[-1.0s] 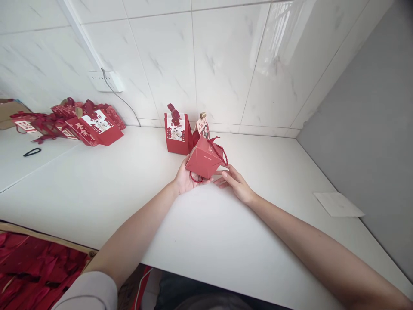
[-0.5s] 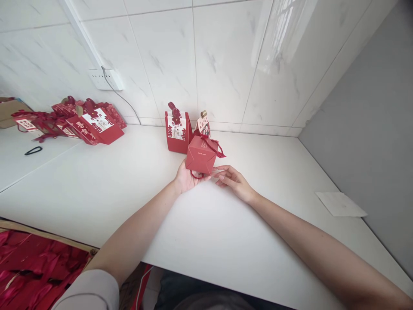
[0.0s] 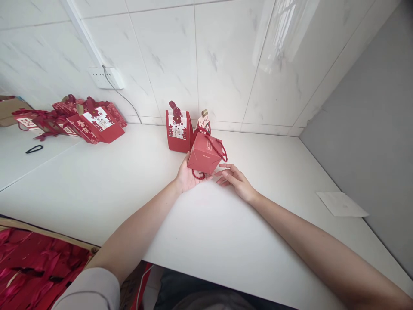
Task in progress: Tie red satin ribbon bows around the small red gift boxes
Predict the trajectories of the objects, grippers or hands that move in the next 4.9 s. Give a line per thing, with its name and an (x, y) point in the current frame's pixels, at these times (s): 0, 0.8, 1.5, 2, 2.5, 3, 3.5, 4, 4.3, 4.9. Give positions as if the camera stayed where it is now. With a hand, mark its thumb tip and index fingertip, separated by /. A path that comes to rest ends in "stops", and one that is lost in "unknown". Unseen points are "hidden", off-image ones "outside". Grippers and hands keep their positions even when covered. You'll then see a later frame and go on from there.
small red gift box with satin bow and cord handles: (205, 154) (214, 177) (217, 181) (216, 174) (212, 164) (205, 178) (205, 178) (206, 178) (205, 179) (195, 184)
left hand: (193, 153)/(209, 157) (192, 184)/(200, 170) (196, 181)/(195, 179) (178, 148)/(173, 154) (166, 145)/(164, 152) (182, 154)/(181, 149) (180, 159)/(183, 151) (200, 171)/(201, 156) (198, 177)/(201, 162) (197, 160)/(196, 169)
right hand: (224, 172)/(220, 167) (231, 171)/(227, 160) (229, 177)/(226, 164) (256, 150)/(261, 157) (259, 145)/(260, 151) (245, 156)/(243, 151) (239, 161)/(233, 157) (233, 168)/(220, 182) (224, 179)/(221, 188) (224, 180)/(219, 195)

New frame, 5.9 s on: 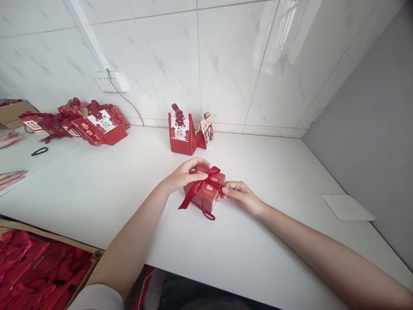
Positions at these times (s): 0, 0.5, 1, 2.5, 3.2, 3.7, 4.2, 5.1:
small red gift box with satin bow and cord handles: (205, 188) (205, 189) (208, 188) (206, 190) (213, 194) (211, 192) (212, 174) (216, 180)
left hand: (208, 176)/(209, 166) (193, 178)/(203, 162) (191, 181)/(189, 177) (201, 174)/(190, 180) (206, 175)/(205, 181) (193, 205)/(210, 166) unknown
right hand: (222, 188)/(223, 198) (223, 206)/(216, 205) (226, 191)/(217, 200) (227, 192)/(227, 200) (237, 206)/(237, 214) (232, 204)/(229, 207) (229, 197)/(221, 191) (230, 201)/(221, 194)

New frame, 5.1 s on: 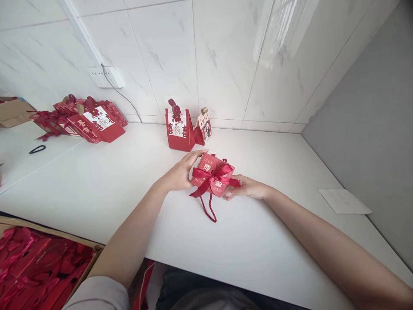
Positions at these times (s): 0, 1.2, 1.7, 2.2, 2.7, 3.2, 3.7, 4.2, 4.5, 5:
small red gift box with satin bow and cord handles: (212, 176) (209, 169) (211, 172) (211, 171) (213, 175) (225, 161) (226, 164) (224, 168) stops
left hand: (206, 183)/(209, 151) (196, 179)/(202, 152) (202, 181)/(205, 151) (203, 180)/(206, 151) (205, 181)/(209, 150) (205, 168)/(206, 159) (216, 175)/(215, 160) (224, 180)/(218, 155) (219, 174)/(215, 154) (224, 178)/(215, 154)
right hand: (227, 196)/(218, 190) (237, 165)/(235, 162) (227, 182)/(224, 168) (224, 183)/(221, 168) (212, 200)/(222, 163) (220, 179)/(235, 153) (220, 183)/(234, 157) (220, 186)/(234, 158) (218, 187)/(233, 158) (217, 185)/(230, 156)

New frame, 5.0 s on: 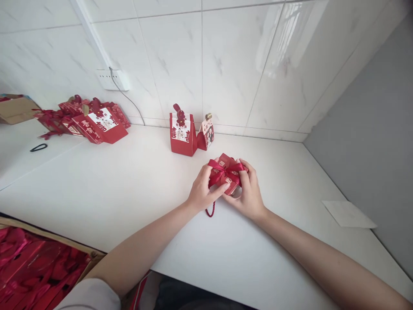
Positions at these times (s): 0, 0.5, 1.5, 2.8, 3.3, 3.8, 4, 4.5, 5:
left hand: (228, 186)/(220, 161) (227, 184)/(214, 156) (229, 185)/(217, 157) (228, 184)/(216, 158) (229, 185)/(217, 157) (228, 184)/(225, 161) (228, 184)/(226, 162) (227, 183)/(226, 161) (223, 179)/(219, 160)
right hand: (220, 192)/(234, 163) (221, 189)/(238, 159) (220, 190)/(242, 160) (221, 189)/(240, 158) (221, 190)/(242, 158) (222, 190)/(233, 162) (223, 188)/(231, 163) (223, 187)/(234, 161) (223, 187)/(231, 164)

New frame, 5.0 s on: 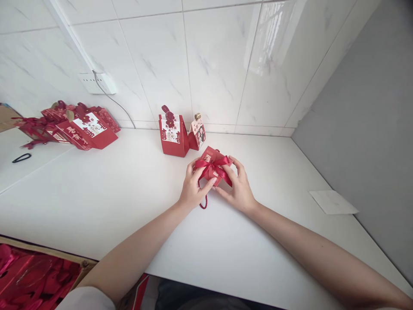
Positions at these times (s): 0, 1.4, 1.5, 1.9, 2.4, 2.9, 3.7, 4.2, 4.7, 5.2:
small red gift box with satin bow and cord handles: (212, 167) (213, 168) (213, 168) (212, 170) (208, 171) (200, 158) (205, 160) (205, 162) (197, 160) (198, 168)
left hand: (214, 178)/(209, 160) (204, 173)/(204, 176) (204, 175)/(204, 176) (197, 174)/(199, 175) (202, 189)/(196, 155) (195, 171)/(182, 149) (201, 178)/(186, 152) (203, 179)/(191, 154) (196, 176)/(185, 149) (195, 184)/(193, 153)
right hand: (215, 187)/(220, 164) (217, 181)/(230, 156) (217, 182)/(230, 156) (219, 181)/(231, 156) (231, 169)/(233, 157) (219, 177)/(213, 175) (212, 187)/(211, 190) (214, 185)/(214, 189) (212, 191)/(216, 193) (222, 179)/(225, 165)

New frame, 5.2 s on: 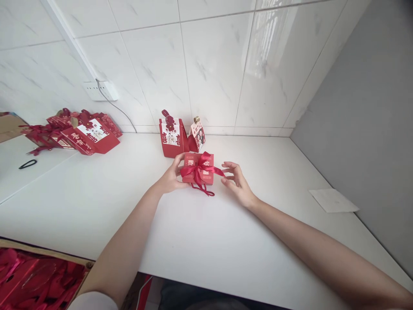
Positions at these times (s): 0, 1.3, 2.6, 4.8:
left hand: (195, 185)/(192, 155) (184, 162)/(185, 155) (193, 170)/(193, 156) unknown
right hand: (222, 179)/(225, 166) (228, 177)/(227, 167) (228, 178)/(227, 168) (229, 181)/(227, 181)

